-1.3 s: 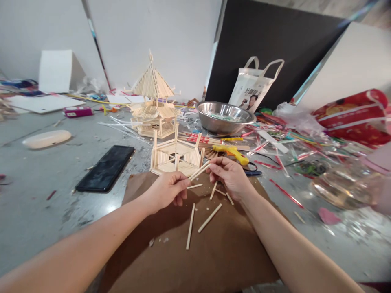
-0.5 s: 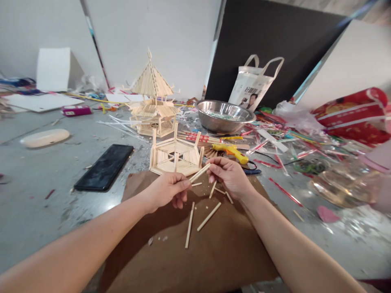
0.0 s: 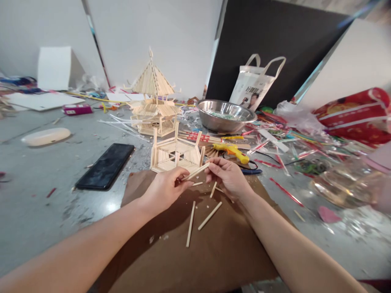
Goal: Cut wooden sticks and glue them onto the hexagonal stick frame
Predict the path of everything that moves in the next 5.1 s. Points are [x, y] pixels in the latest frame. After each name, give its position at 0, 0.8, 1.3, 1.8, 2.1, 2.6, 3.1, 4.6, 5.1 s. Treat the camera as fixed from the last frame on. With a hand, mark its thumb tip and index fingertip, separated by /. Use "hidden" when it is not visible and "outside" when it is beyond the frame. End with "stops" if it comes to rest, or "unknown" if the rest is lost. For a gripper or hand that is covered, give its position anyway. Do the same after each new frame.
left hand: [190, 183]/[189, 177] [188, 178]/[189, 177] [188, 176]/[190, 176] [188, 175]/[189, 176] [188, 175]/[189, 175] [187, 175]/[188, 174] stops

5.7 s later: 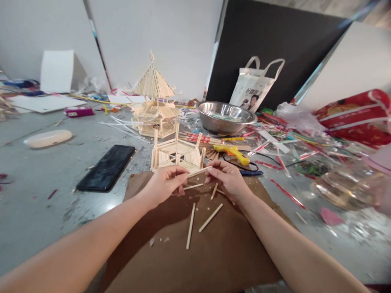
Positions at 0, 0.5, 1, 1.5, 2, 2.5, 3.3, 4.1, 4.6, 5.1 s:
short thin wooden stick: [192, 186] [192, 186] [192, 186] [188, 190] [205, 174] [199, 170] [200, 171] [209, 177] [198, 184] [198, 184]
left hand: [188, 177]/[189, 177] [189, 175]/[190, 188] [187, 174]/[185, 187] [186, 173]/[184, 186] [186, 171]/[183, 185] [185, 172]/[183, 185] [186, 172]/[183, 186] [186, 172]/[182, 185] [186, 178]/[183, 184] [187, 182]/[187, 177]
right hand: [209, 169]/[208, 167] [210, 169]/[208, 167] [217, 169]/[216, 170] [195, 188]/[196, 188] [222, 176]/[211, 174] [216, 175]/[206, 171] [215, 175]/[205, 171] [220, 172]/[214, 175] [206, 174]/[206, 162] [205, 174]/[204, 170]

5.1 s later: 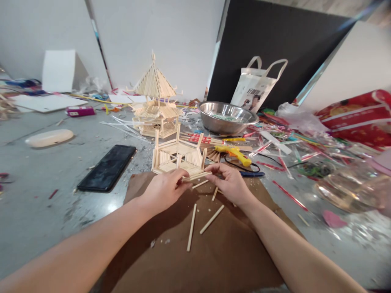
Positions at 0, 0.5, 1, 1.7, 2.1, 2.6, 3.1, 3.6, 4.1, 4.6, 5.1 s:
pair of wooden sticks: [197, 176] [195, 176] [195, 177] [195, 178] [194, 179] [195, 180] [196, 177] [193, 182] [190, 178] [188, 174] [186, 174]
left hand: [189, 183]/[188, 178] [186, 180]/[186, 177] [186, 181]/[186, 179] [187, 182]/[187, 181] [189, 183]/[188, 183] [188, 183]/[188, 183] [190, 182]/[189, 187] [193, 184]/[188, 195] [171, 167]/[172, 163] [182, 177]/[181, 171] [182, 176]/[181, 173]
right hand: [207, 176]/[205, 171] [205, 176]/[205, 172] [203, 179]/[200, 173] [204, 179]/[200, 175] [204, 180]/[200, 176] [204, 181]/[200, 177] [204, 179]/[202, 171] [201, 183]/[196, 175] [202, 176]/[199, 174] [197, 172]/[195, 172] [197, 171]/[193, 170]

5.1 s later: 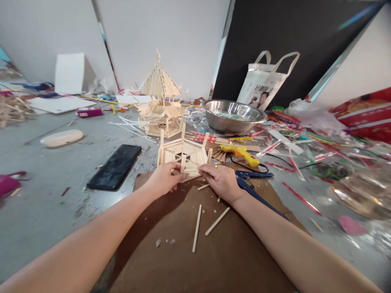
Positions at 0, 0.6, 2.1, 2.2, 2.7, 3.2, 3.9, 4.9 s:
pair of wooden sticks: [191, 174] [191, 172] [193, 174] [193, 174] [193, 174] [193, 168] [196, 172] [199, 170]
left hand: [187, 176]/[186, 173] [188, 175]/[186, 171] [186, 175]/[185, 173] [186, 175]/[185, 173] [187, 174]/[186, 174] [178, 171]/[182, 166] [186, 172]/[184, 163] [190, 183]/[193, 173]
right hand: [202, 172]/[198, 170] [201, 172]/[200, 171] [206, 171]/[207, 165] [206, 173]/[207, 166] [206, 172]/[206, 171] [207, 170]/[206, 169] [203, 171]/[204, 168] [207, 169]/[208, 168]

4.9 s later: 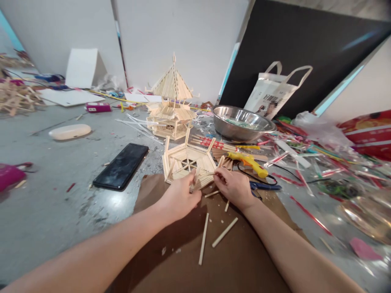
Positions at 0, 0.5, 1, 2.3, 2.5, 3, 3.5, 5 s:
pair of wooden sticks: [206, 176] [212, 176] [224, 166] [221, 176] [222, 178] [240, 165] [234, 181] [230, 178]
left hand: [199, 190]/[202, 180] [220, 234]/[215, 231] [218, 251]/[208, 245] [177, 190]/[167, 199] [178, 187]/[169, 190] [177, 186]/[168, 188] [174, 189]/[168, 190] [176, 175]/[176, 181]
right hand: [215, 176]/[215, 175] [219, 174]/[218, 171] [224, 170]/[224, 168] [217, 185]/[214, 186] [217, 187]/[215, 186] [228, 173]/[226, 171] [221, 184]/[219, 180] [220, 180]/[218, 178]

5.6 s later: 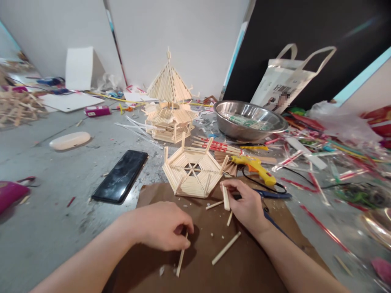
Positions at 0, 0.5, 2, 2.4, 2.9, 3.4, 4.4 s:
pair of wooden sticks: [225, 197] [220, 186] [212, 185] [210, 187] [207, 189] stops
left hand: [188, 238]/[193, 234] [197, 211]/[198, 207] [206, 190]/[202, 191] [202, 189]/[197, 193] [199, 190]/[197, 192] [198, 192]/[196, 196] [198, 190]/[194, 195]
right hand: [226, 191]/[223, 186] [230, 181]/[228, 178] [223, 181]/[220, 180] [223, 184]/[224, 177] [218, 185]/[220, 180] [217, 187]/[219, 183] [217, 188]/[217, 175]

